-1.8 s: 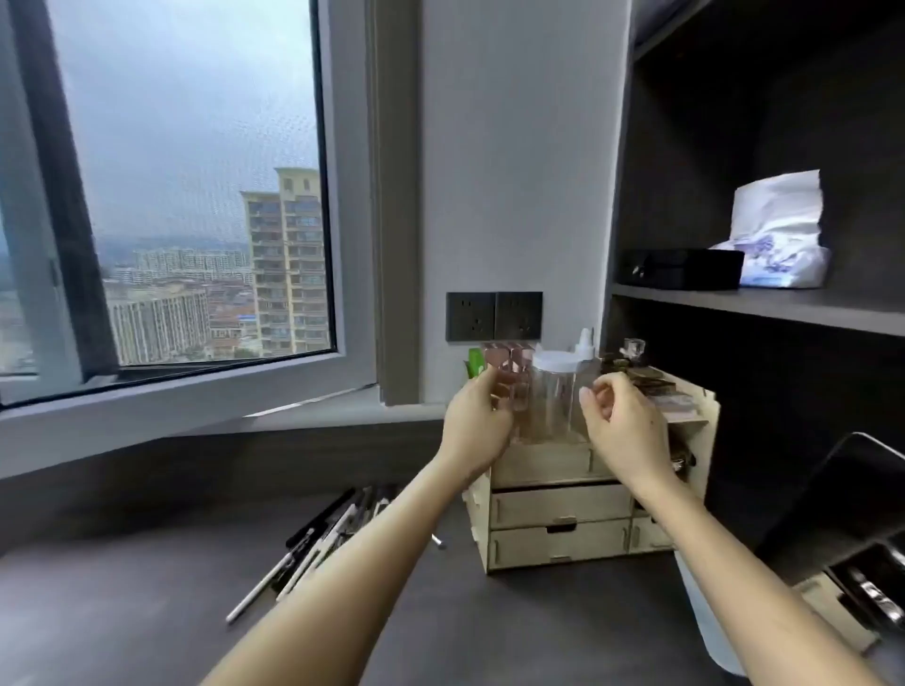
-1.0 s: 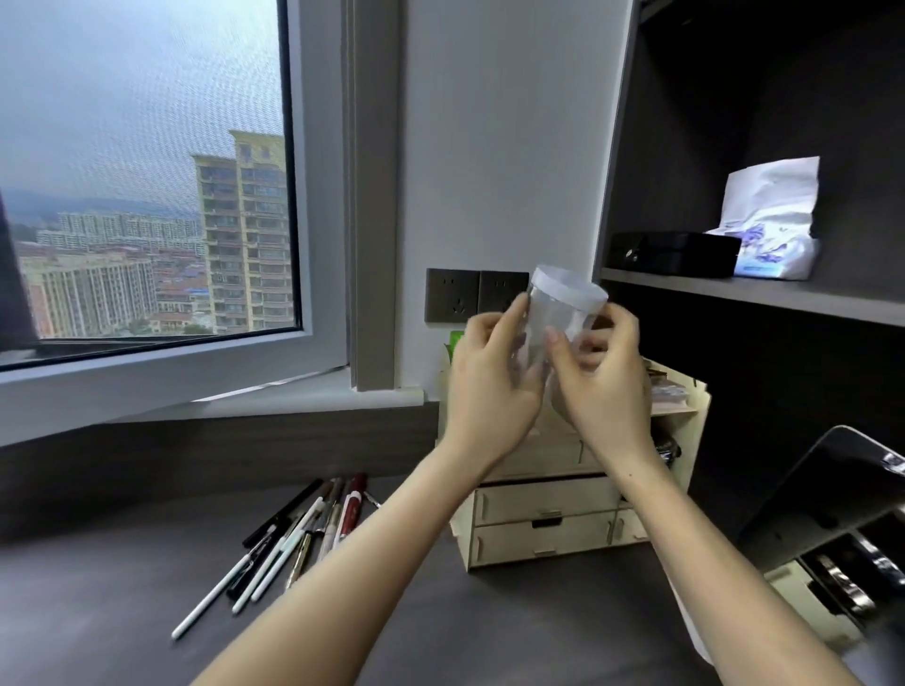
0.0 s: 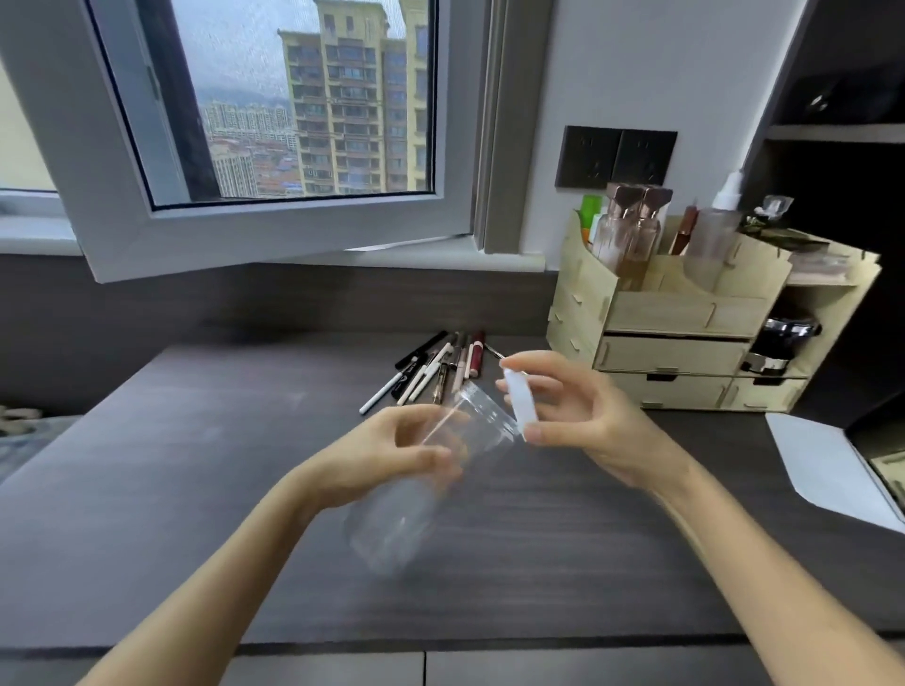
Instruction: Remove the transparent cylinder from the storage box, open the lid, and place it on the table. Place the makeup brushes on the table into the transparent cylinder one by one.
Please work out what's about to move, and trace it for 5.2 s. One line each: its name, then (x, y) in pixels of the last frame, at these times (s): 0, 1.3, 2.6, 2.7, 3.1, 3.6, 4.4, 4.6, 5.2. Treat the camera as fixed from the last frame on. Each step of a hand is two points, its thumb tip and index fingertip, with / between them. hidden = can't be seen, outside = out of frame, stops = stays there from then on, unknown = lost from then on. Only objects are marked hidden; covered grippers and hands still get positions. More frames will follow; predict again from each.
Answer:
transparent plastic cylinder: (424, 481) (370, 380) (379, 392) stops
white round lid: (520, 402) (503, 440) stops
dark red makeup pen: (475, 355) (476, 348) (370, 391) stops
gold and silver makeup pen: (440, 385) (440, 385) (440, 385) (440, 385) (447, 386) (391, 344) (389, 388) stops
pale pink makeup pen: (460, 371) (460, 371) (460, 371) (460, 371) (460, 371) (460, 371) (467, 375) (455, 283) (362, 357)
left hand: (458, 464)/(476, 418) (400, 381)/(356, 333) (403, 406)/(371, 346) stops
right hand: (513, 436)/(494, 368) (476, 354)/(477, 361) (429, 316)/(434, 336) (437, 357)/(444, 371) (446, 363)/(444, 363) (380, 324)/(390, 330) (467, 374)/(474, 368) (456, 289)/(460, 276) (406, 312)/(393, 310)

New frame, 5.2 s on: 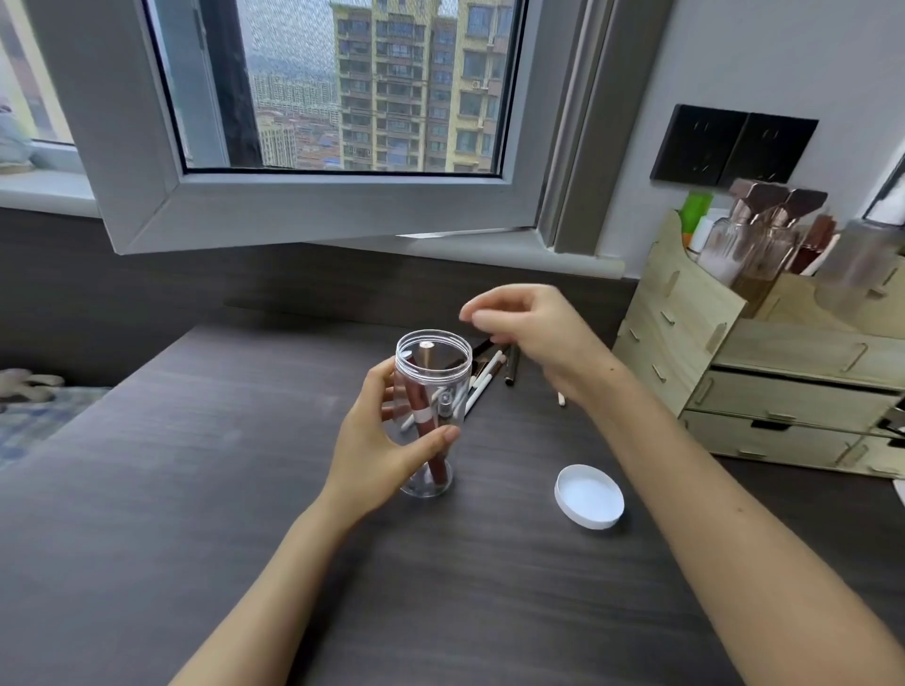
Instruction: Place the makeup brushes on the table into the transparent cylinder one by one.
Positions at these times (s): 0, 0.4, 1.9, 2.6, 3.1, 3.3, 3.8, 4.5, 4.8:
gunmetal makeup tube: (512, 365) (507, 354) (409, 429) stops
white brush with fluffy pink tip: (484, 382) (484, 382) (484, 382) (518, 376) (458, 317) (427, 386) stops
slim black makeup pencil: (481, 347) (481, 347) (481, 347) (481, 347) (475, 346) (474, 346) (470, 346) (463, 277) (473, 336)
left hand: (461, 433)/(419, 358) (461, 431)/(422, 355) (460, 431)/(421, 355) (459, 432)/(421, 356) (459, 432)/(422, 356) (458, 432)/(420, 356) (442, 425)/(410, 353) (443, 425)/(411, 354) (460, 433)/(429, 361)
right hand: (472, 322)/(459, 318) (502, 356)/(514, 356) (493, 360)/(494, 380) (519, 379)/(518, 391) (447, 316)/(458, 338) (448, 329)/(443, 328) (486, 337)/(470, 341) (488, 283)/(476, 284) (489, 297)/(460, 310)

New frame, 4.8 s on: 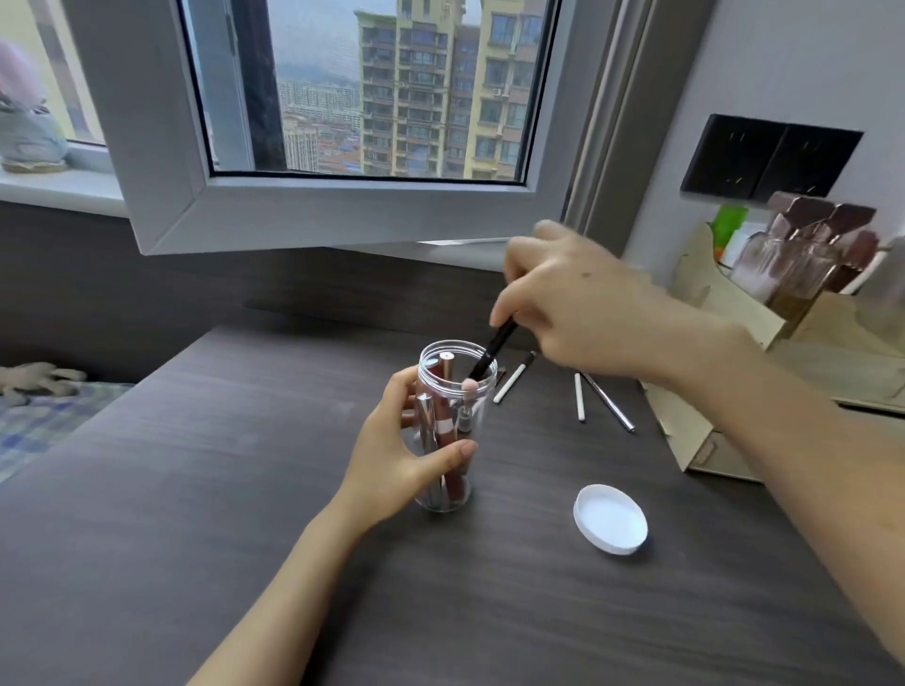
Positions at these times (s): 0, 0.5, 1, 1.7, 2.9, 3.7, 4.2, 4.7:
transparent plastic cylinder: (451, 427) (439, 429) (423, 418) (432, 423) (443, 430) (448, 434) stops
thick black makeup pen: hidden hidden (467, 391) (494, 324) (460, 385) stops
white brush with rose-gold ferrule: (486, 390) (486, 390) (486, 390) (486, 390) (500, 408) (475, 374) (481, 386) (481, 386)
white brush with small dark tip: (513, 378) (513, 378) (513, 378) (513, 378) (513, 378) (513, 378) (513, 379) (550, 276)
left hand: (478, 448)/(448, 372) (465, 450)/(439, 373) (450, 436)/(422, 362) (460, 443)/(430, 365) (469, 450)/(441, 373) (475, 453)/(446, 376) stops
right hand: (513, 309)/(483, 321) (496, 336)/(487, 345) (466, 375)/(449, 378) (497, 341)/(502, 318) (505, 410)/(503, 419) (471, 323)/(477, 339) (507, 374)/(525, 366) (525, 288)/(524, 286)

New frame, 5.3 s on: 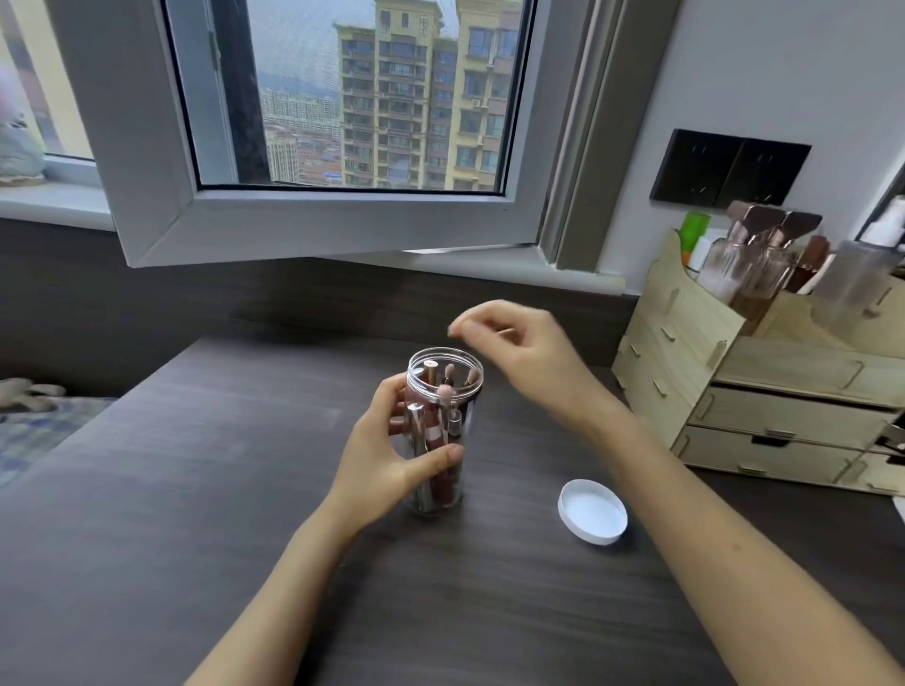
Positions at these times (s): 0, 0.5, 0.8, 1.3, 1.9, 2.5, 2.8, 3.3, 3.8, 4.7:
slim silver makeup pencil: hidden (581, 388) (562, 334) hidden hidden hidden hidden hidden hidden hidden
thin white detail brush: (561, 394) (561, 394) (561, 394) (556, 389) (552, 386) (504, 307) (465, 358) (468, 384) stops
long white makeup brush: hidden hidden hidden hidden hidden hidden hidden hidden (485, 414) (457, 377)
right hand: (461, 328)/(449, 335) (605, 407)/(602, 397) (547, 342)/(541, 351) (459, 358)/(440, 344) (555, 394)/(572, 399) (470, 330)/(478, 349) (438, 339)/(454, 356) (474, 330)/(481, 358) (484, 383)/(486, 396) (443, 334)/(433, 360)

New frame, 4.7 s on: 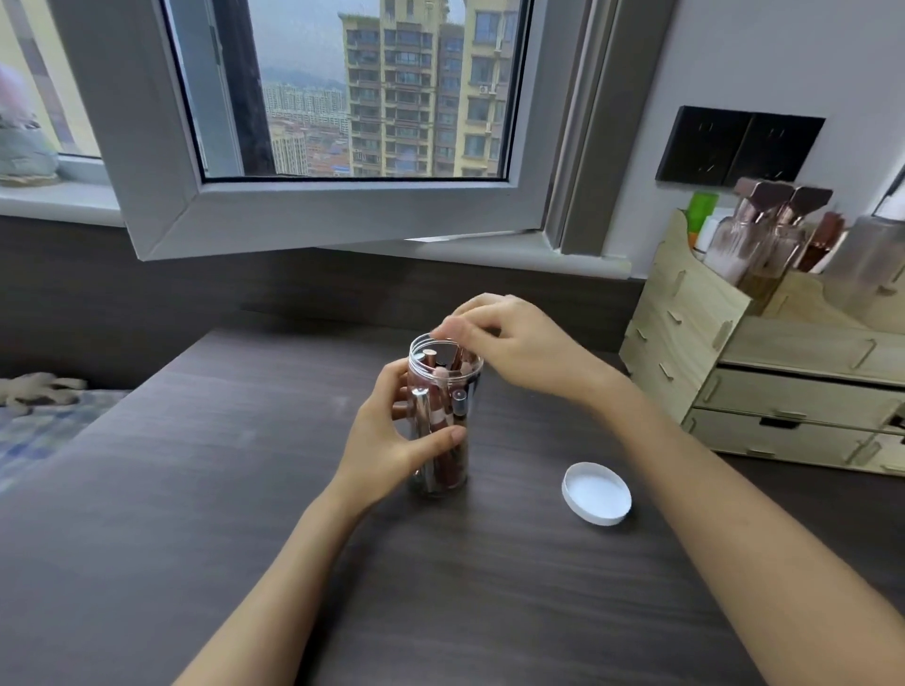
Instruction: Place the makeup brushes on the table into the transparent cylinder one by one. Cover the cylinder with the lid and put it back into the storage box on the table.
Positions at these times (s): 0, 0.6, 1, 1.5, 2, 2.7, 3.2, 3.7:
transparent plastic cylinder: (441, 417) (454, 421) (456, 427) (457, 428) (455, 428) (786, 300) outside (840, 276)
white round lid: (597, 494) (557, 406) (459, 360) (446, 367) (454, 363) outside outside outside
left hand: (467, 431)/(438, 363) (479, 442)/(451, 370) (481, 442)/(450, 372) (483, 444)/(450, 374) (484, 443)/(451, 375) (736, 362)/(703, 253) (817, 287)/(859, 219) (791, 287)/(810, 259)
right hand: (443, 318)/(434, 344) (537, 401)/(548, 373) (467, 383)/(488, 358) (445, 349)/(452, 284) (444, 374)/(463, 292) (784, 285)/(847, 210) (897, 218)/outside (825, 232)/(865, 224)

